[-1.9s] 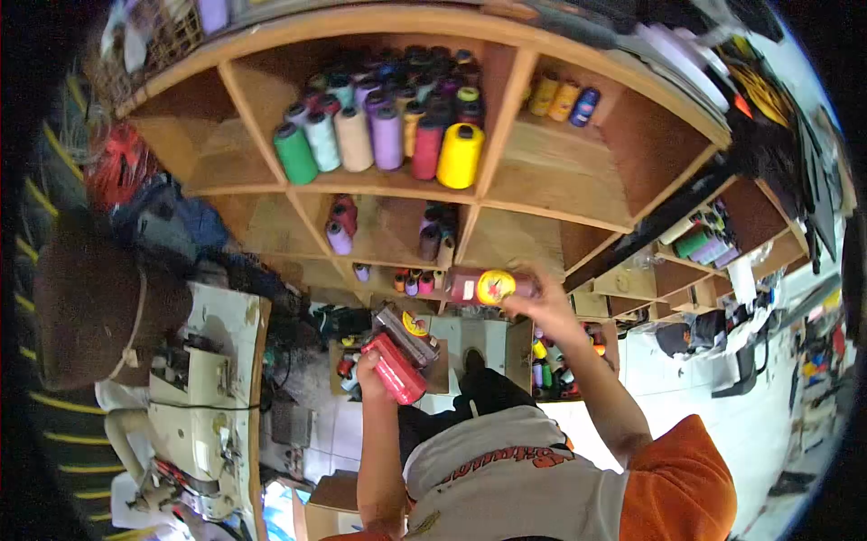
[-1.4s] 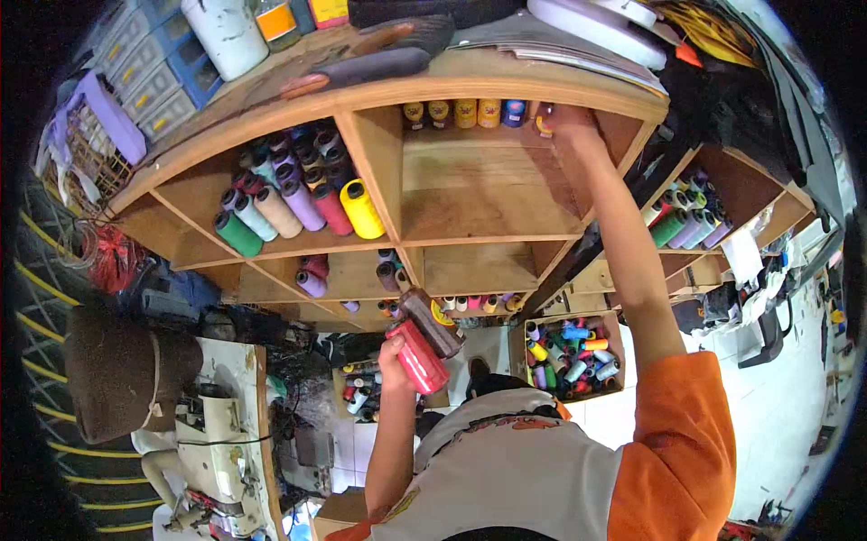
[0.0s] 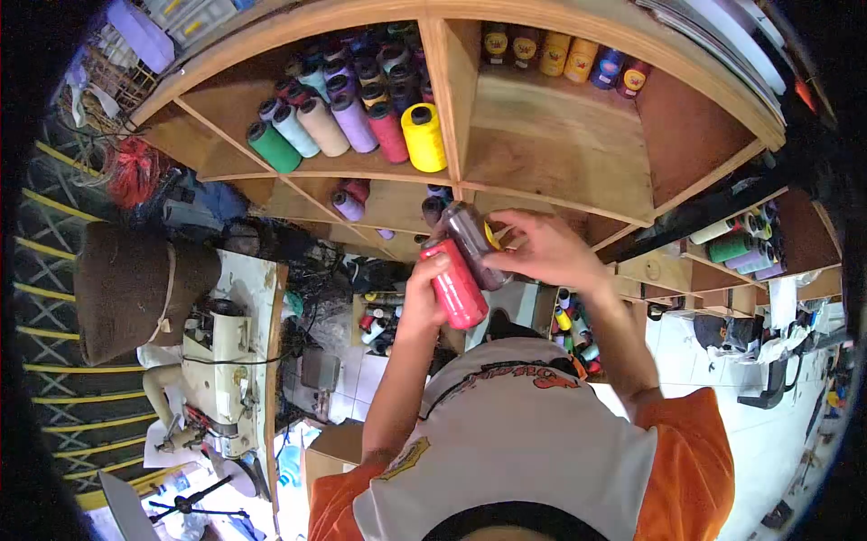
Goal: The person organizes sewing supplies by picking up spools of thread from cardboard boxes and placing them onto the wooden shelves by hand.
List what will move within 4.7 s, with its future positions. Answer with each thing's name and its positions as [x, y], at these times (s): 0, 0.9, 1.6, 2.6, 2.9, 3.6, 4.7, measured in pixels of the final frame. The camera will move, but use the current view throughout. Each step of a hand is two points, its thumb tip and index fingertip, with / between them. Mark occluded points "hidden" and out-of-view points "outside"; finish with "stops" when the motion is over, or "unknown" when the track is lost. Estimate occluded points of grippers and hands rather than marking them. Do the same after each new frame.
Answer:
dark brown thread spool with yellow label: [475, 245] [492, 56] stops
red thread spool: [454, 284] [427, 307] [425, 298] [539, 194] [525, 203] [528, 58] hidden
left hand: [440, 260]/[458, 230] [418, 281]/[422, 261] [417, 271]/[418, 258] [523, 205]/[505, 169] [501, 211]/[493, 167] [462, 245]/[443, 206] [369, 346]/[366, 342]
right hand: [490, 266]/[494, 225] [482, 70]/[498, 55] [485, 79]/[505, 56] [514, 223]/[559, 186] [519, 237]/[526, 204] [518, 73]/[533, 60] [428, 321]/[435, 319]

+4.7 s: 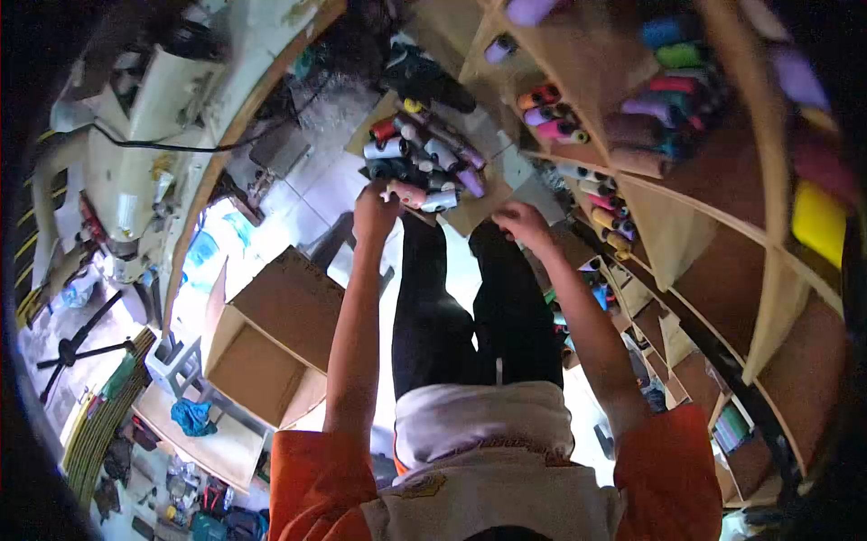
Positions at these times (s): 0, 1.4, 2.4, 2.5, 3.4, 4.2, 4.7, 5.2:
purple thread spool: hidden [443, 193] [712, 385] [755, 384] [832, 236] [842, 258] stops
pale lavender thread spool with black label: [438, 200] hidden [565, 352] [636, 393] [691, 373] [745, 350] [765, 374] [832, 295]
pink thread spool: [406, 193] [380, 194] [474, 409] [563, 460] [635, 447] [687, 420] [721, 423] [723, 418]
left hand: [391, 194]/[388, 184] [370, 169]/[376, 167] [528, 409]/[562, 361] [601, 453]/[639, 404] [673, 427]/[690, 374] [726, 395]/[737, 355] [745, 404]/[758, 373] [756, 393]/[787, 342]
right hand: [494, 218]/[498, 215] [444, 190]/[445, 187] [735, 456]/[707, 393] [782, 431]/[756, 392] unknown

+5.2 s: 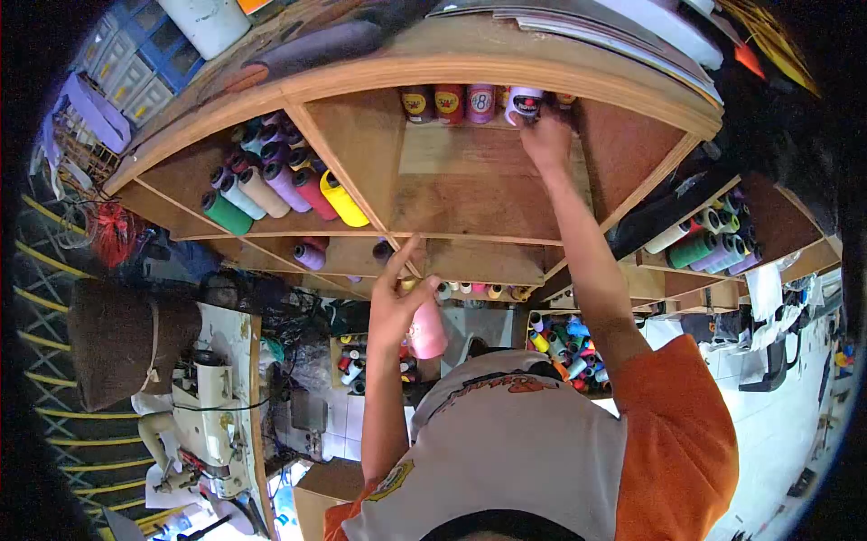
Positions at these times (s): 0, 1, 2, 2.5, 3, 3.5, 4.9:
pink thread spool: [424, 322] [458, 262] [540, 107] stops
dark mauve thread spool with white label: [378, 339] [378, 339] [378, 339] [378, 339] [378, 339] [378, 339] [401, 340]
white thread spool with black label: [343, 368] [343, 368] [343, 368] [343, 368] [343, 368] [343, 368] [370, 362]
left hand: [438, 282]/[417, 241] [453, 199]/[451, 190] [409, 245]/[385, 212] [346, 338]/[351, 331] [356, 390]/[355, 386] [351, 373]/[346, 363] [372, 372]/[370, 350]
right hand: [509, 116]/[533, 110] [469, 301]/[473, 257] [532, 113]/[545, 91] [519, 133]/[524, 125] [385, 365]/[387, 358] [372, 338]/[367, 330] [396, 343]/[402, 336]

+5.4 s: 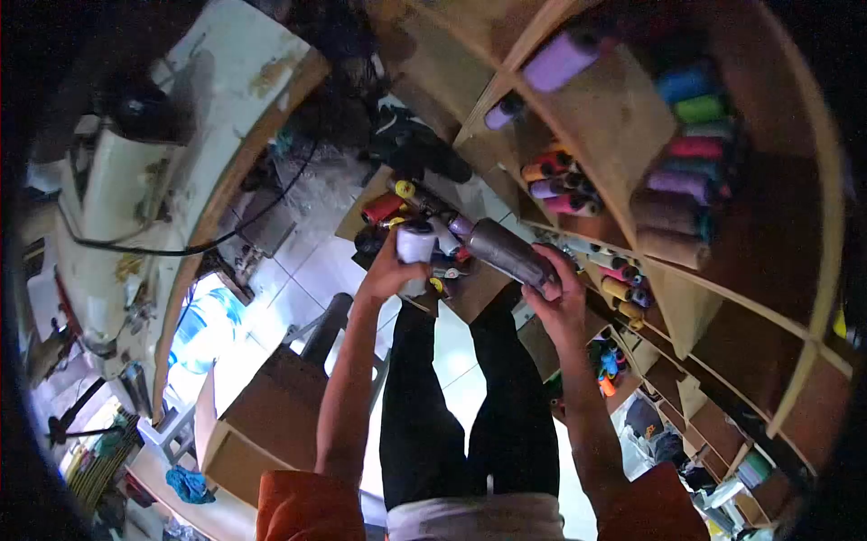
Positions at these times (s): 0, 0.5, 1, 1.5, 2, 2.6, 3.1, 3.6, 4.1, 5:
gray thread spool with white label: hidden [659, 532] [765, 518] [765, 506] [765, 487] [771, 501] [765, 497] [792, 475] hidden hidden
white thread spool with black label: [415, 254] outside hidden hidden hidden hidden hidden hidden hidden hidden
left hand: [425, 269]/[416, 231] outside/[686, 480] unknown

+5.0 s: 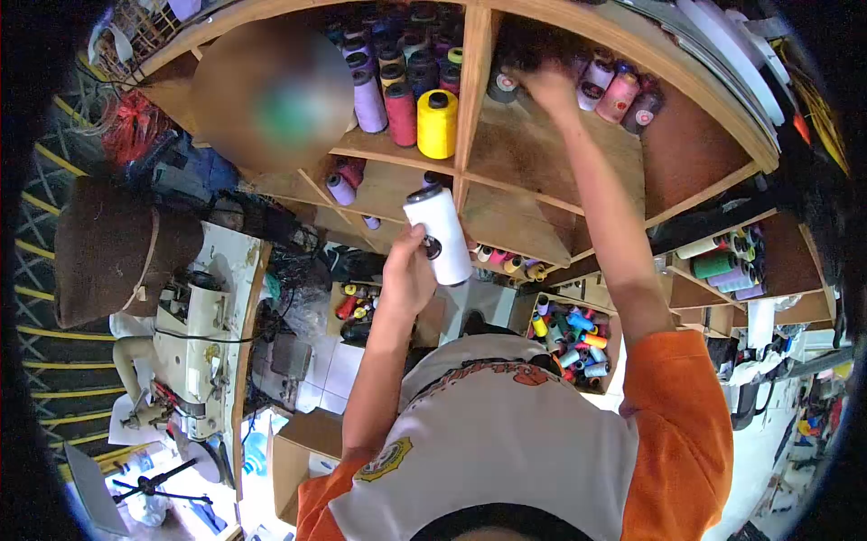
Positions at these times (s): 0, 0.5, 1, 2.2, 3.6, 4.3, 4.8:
white thread spool with black label: [439, 235] [460, 199] [545, 80] hidden hidden hidden hidden
charcoal thread spool with yellow label: hidden hidden hidden hidden [372, 358] [344, 353] [340, 343]
light gray thread spool with black label: hidden hidden hidden hidden [384, 348] [356, 343] [354, 334]
left hand: [419, 226]/[450, 213] [449, 206]/[451, 183] [455, 227]/[425, 183] [364, 330]/[368, 332] [357, 356]/[377, 351] [331, 352]/[348, 343] [325, 343]/[335, 333]
right hand: [502, 70]/[525, 48] [494, 225]/[494, 200] [543, 68]/[554, 45] [394, 297]/[399, 299] [385, 321]/[387, 307] [379, 323]/[373, 307] [375, 319]/[369, 304]

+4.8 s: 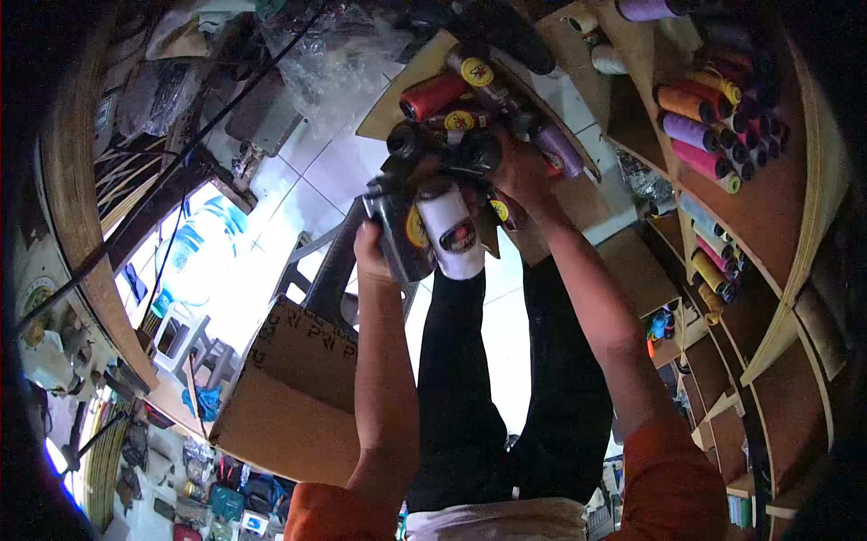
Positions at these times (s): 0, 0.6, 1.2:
charcoal thread spool with yellow label: [400, 233] [495, 279] hidden
light gray thread spool with black label: [450, 230] [588, 436] outside
gray thread spool with white label: hidden [568, 312] outside
dark gray thread spool with white label: [484, 153] [666, 328] hidden
left hand: [355, 222]/[393, 183] [483, 307]/[526, 223] unknown
right hand: [487, 164]/[495, 127] [601, 378]/[641, 263] unknown

